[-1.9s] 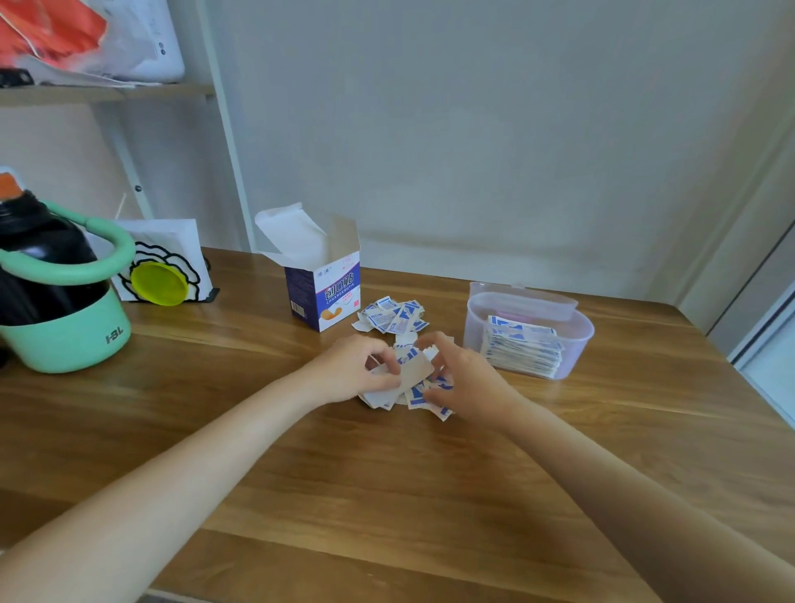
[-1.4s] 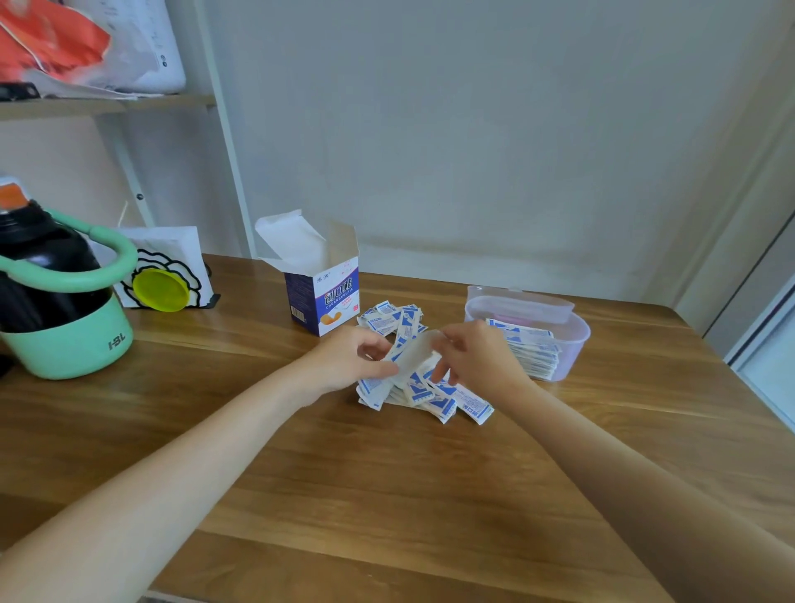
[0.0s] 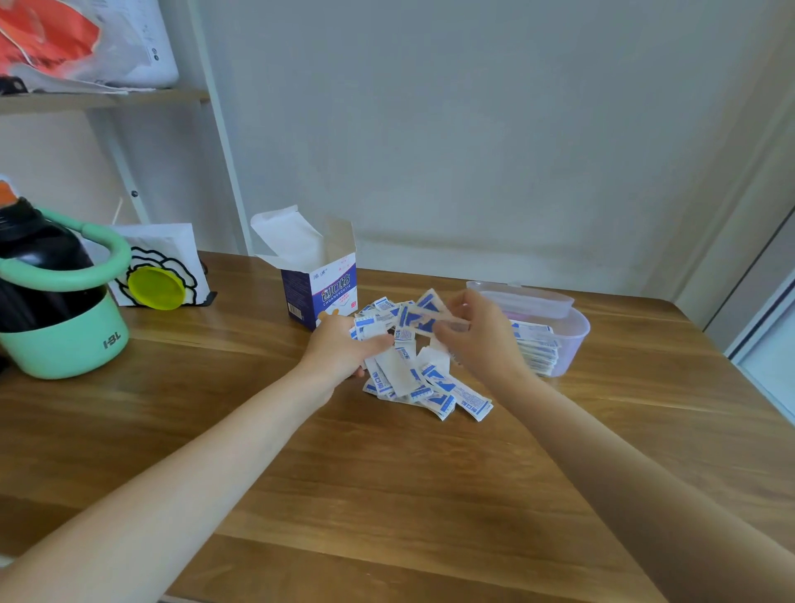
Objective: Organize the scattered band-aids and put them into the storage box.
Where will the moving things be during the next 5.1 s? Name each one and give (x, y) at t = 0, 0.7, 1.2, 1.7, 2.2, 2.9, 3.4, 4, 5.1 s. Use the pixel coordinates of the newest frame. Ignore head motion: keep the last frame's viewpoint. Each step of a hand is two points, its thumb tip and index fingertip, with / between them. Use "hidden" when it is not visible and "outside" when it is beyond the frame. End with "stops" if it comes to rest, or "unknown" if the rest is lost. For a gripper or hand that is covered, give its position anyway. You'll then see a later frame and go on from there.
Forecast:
stack of blue-and-white band-aids: (422, 318) (413, 345) (438, 334) (441, 326) (444, 319) (436, 336) (445, 340) (503, 387) (530, 300)
left hand: (393, 332)/(377, 339) (395, 347)/(405, 349) (409, 336)/(404, 319) (423, 344)/(428, 336) (406, 335)/(400, 326) (417, 319)/(421, 322) (432, 313)/(431, 317) (498, 390)/(497, 379) (503, 283)/(499, 279)
right hand: (439, 319)/(439, 309) (433, 336)/(431, 357) (443, 333)/(435, 345) (450, 319)/(443, 340) (448, 309)/(459, 323) (444, 316)/(447, 305) (444, 327)/(427, 330) (516, 384)/(513, 367) (566, 299)/(562, 294)

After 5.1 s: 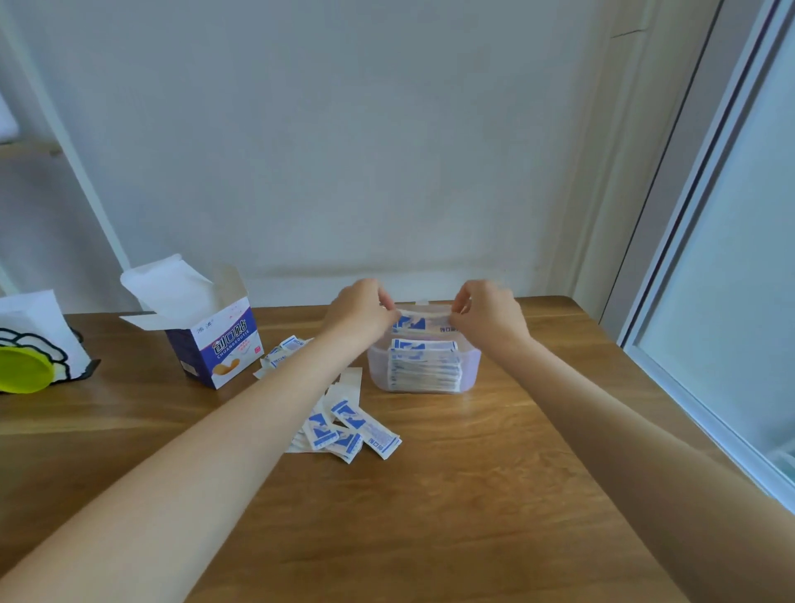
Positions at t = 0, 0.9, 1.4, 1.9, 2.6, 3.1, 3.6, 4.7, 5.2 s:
stack of blue-and-white band-aids: (424, 322) (425, 343) (424, 343) stops
stack of blue-and-white band-aids: hidden hidden hidden (359, 428) (353, 425) (344, 393) (340, 407) (304, 386) (318, 386)
left hand: (398, 308)/(393, 305) (405, 347)/(391, 331) (399, 327)/(389, 336) (364, 327)/(356, 345) (319, 439)/(318, 418) (306, 410)/(304, 406) (294, 392)/(290, 386) (288, 382)/(270, 369) (315, 362)/(293, 347)
right hand: (459, 315)/(455, 310) (458, 338)/(458, 332) (463, 330)/(460, 342) (395, 346)/(402, 365) (340, 421)/(352, 417) (348, 376)/(350, 393) (337, 401)/(337, 398) (301, 377)/(307, 375) (313, 376)/(316, 373)

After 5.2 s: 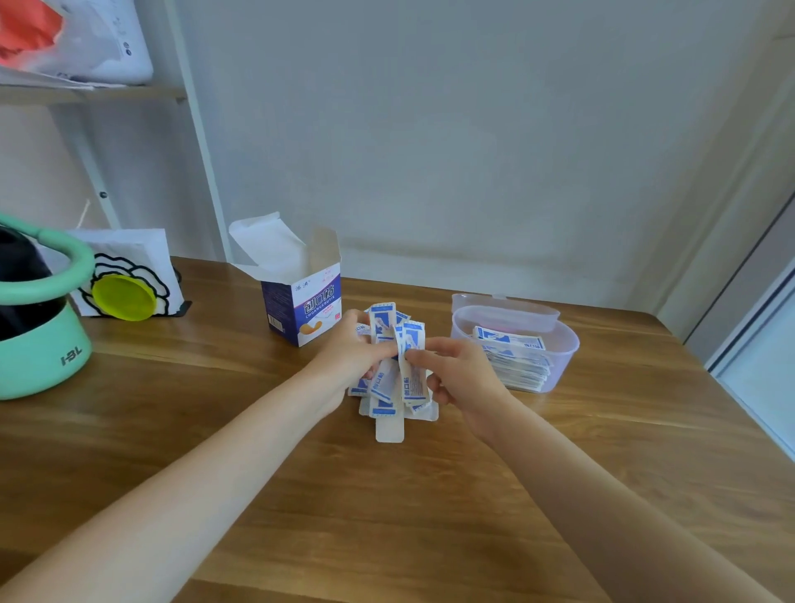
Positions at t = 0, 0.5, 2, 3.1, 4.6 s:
stack of blue-and-white band-aids: (414, 361) (411, 346) (416, 362) (416, 356) (418, 340)
left hand: (405, 337)/(381, 319) (374, 336)/(369, 329) (373, 425)/(383, 373) (360, 368)/(372, 373) (390, 361)/(386, 356)
right hand: (406, 350)/(406, 348) (411, 330)/(415, 328) (428, 356)/(411, 340) (406, 347)/(394, 340) (409, 330)/(407, 327)

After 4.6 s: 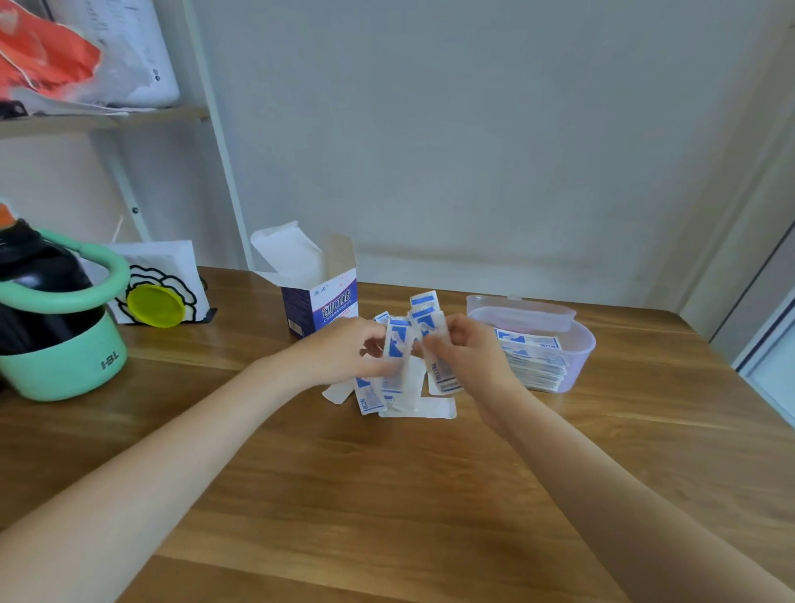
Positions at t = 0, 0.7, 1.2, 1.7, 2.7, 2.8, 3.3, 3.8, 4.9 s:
stack of blue-and-white band-aids: (432, 341) (444, 352) (474, 400) (472, 394) (528, 340) stops
stack of blue-and-white band-aids: hidden hidden hidden hidden hidden hidden hidden (393, 379) (434, 388)
left hand: (405, 362)/(401, 357) (433, 360)/(430, 347) (458, 396)/(460, 398) (441, 379)/(452, 357) (500, 316)/(496, 324) (500, 316)/(494, 324) (493, 291)/(487, 308) (346, 380)/(387, 372) (390, 402)/(378, 390)
right hand: (424, 332)/(422, 329) (460, 356)/(452, 331) (497, 402)/(495, 395) (498, 398)/(478, 374) (575, 341)/(562, 341) (573, 343)/(563, 339) (589, 321)/(581, 332) (393, 392)/(397, 371) (427, 379)/(427, 376)

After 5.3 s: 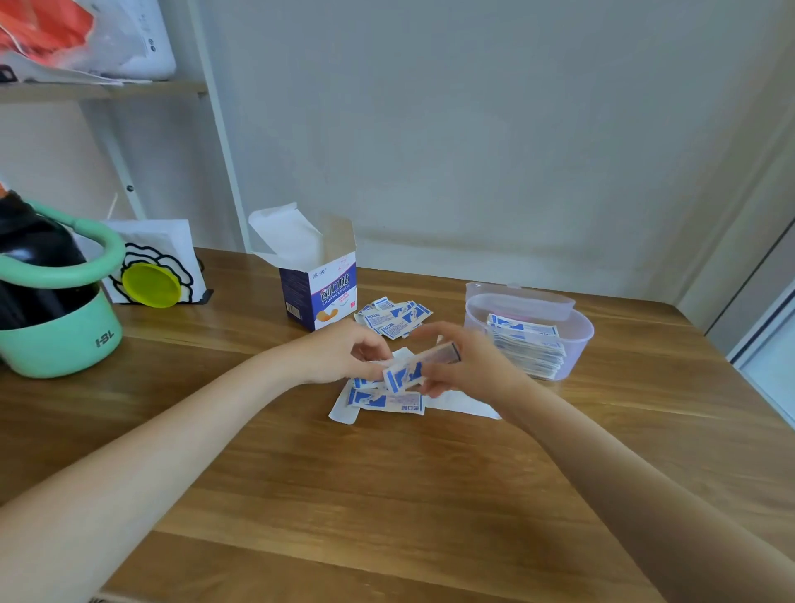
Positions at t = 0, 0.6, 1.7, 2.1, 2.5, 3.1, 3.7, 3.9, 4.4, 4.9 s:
stack of blue-and-white band-aids: (420, 368) (374, 394) (410, 346) (413, 327) (448, 349) (443, 378) (462, 381) (465, 378) (534, 305) (524, 323)
left hand: (394, 371)/(400, 367) (365, 417)/(385, 372) (347, 347)/(348, 323) (386, 314)/(394, 314) (427, 365)/(440, 344) (444, 385)/(443, 360) (441, 368)/(455, 366) (436, 363)/(455, 354) (513, 290)/(508, 292) (498, 318)/(485, 312)
right hand: (421, 366)/(406, 338) (386, 399)/(382, 370) (416, 342)/(411, 350) (424, 323)/(415, 321) (477, 336)/(472, 346) (466, 374)/(460, 363) (491, 377)/(475, 371) (489, 371)/(478, 374) (569, 299)/(562, 297) (565, 316)/(566, 315)

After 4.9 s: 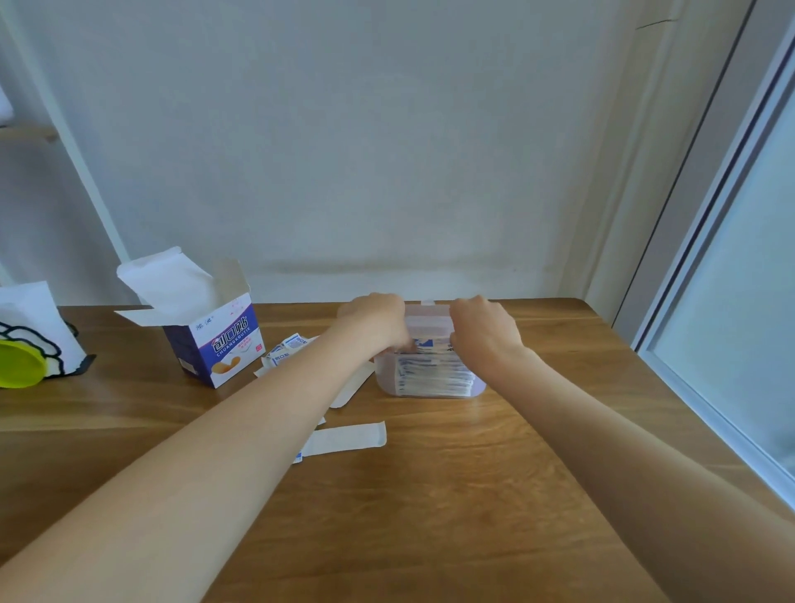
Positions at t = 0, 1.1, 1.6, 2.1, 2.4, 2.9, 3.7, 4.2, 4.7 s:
left hand: (408, 341)/(393, 338) (405, 330)/(396, 343) (422, 341)/(393, 344) (404, 313)/(391, 329) (340, 336)/(338, 362) (318, 317)/(338, 323) (438, 305)/(412, 346) (436, 303)/(409, 345) (396, 273)/(380, 308)
right hand: (471, 330)/(468, 331) (432, 326)/(422, 328) (437, 331)/(425, 328) (438, 302)/(431, 303) (362, 316)/(372, 342) (379, 326)/(376, 330) (441, 302)/(456, 351) (439, 304)/(453, 346) (419, 277)/(440, 313)

